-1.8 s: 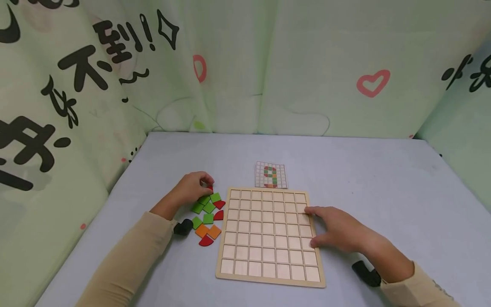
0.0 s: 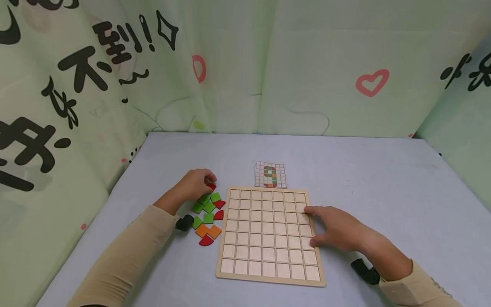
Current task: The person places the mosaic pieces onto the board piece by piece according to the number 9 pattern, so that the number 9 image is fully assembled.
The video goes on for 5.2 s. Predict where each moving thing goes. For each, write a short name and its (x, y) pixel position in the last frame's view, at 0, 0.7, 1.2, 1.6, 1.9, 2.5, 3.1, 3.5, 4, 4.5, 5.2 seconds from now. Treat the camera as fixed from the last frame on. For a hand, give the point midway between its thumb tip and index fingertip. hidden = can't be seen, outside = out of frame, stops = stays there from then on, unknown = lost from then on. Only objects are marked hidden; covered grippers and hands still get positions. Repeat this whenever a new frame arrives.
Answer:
red quarter-circle mosaic piece: (212, 187) (212, 186) (212, 186) (213, 186) (213, 186) (212, 186) (211, 184) (212, 184) (214, 185) (219, 187) (227, 190)
left hand: (222, 185) (220, 185) (221, 185) (221, 184) (222, 184) (221, 187) (220, 186) (221, 186) (223, 186) (227, 188) (236, 192)

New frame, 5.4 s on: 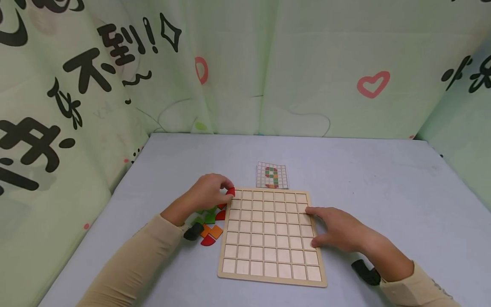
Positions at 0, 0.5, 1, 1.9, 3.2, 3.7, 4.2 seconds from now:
red quarter-circle mosaic piece: (231, 192) (237, 194) (243, 196) (252, 199) (256, 202) stops
left hand: (240, 193) (245, 195) (251, 197) (259, 199) (264, 203) stops

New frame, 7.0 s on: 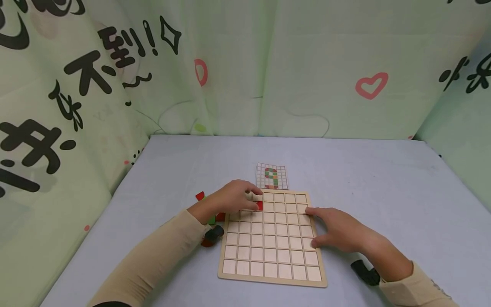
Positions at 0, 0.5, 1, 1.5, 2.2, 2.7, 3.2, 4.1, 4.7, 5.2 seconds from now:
left hand: (267, 200) (262, 192) (244, 185) (231, 185) (218, 188) (223, 191) stops

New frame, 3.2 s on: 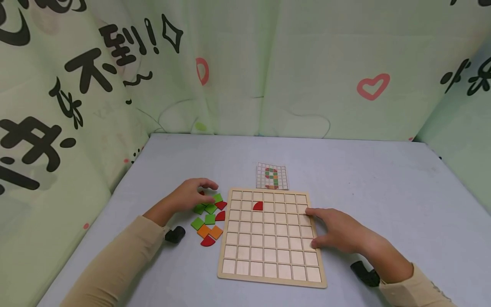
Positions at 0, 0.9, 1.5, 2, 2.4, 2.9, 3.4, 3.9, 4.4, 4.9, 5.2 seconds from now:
green square mosaic piece: (218, 198) (218, 198) (218, 198) (217, 196) (217, 196) (217, 196) (218, 194) (223, 192) (232, 194) (241, 195) (248, 196)
left hand: (224, 194) (224, 195) (224, 195) (225, 193) (225, 194) (224, 194) (225, 192) (230, 191) (239, 192) (248, 193) (253, 194)

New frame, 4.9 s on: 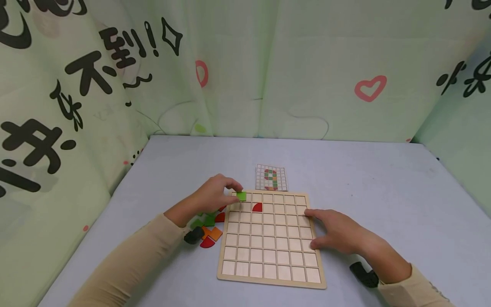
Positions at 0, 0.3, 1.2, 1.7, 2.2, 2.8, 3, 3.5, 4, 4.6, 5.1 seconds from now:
green square mosaic piece: (241, 196) (247, 197) (259, 202) (264, 203) (267, 203) (269, 205) stops
left hand: (248, 195) (253, 195) (265, 199) (270, 201) (273, 201) (275, 202) stops

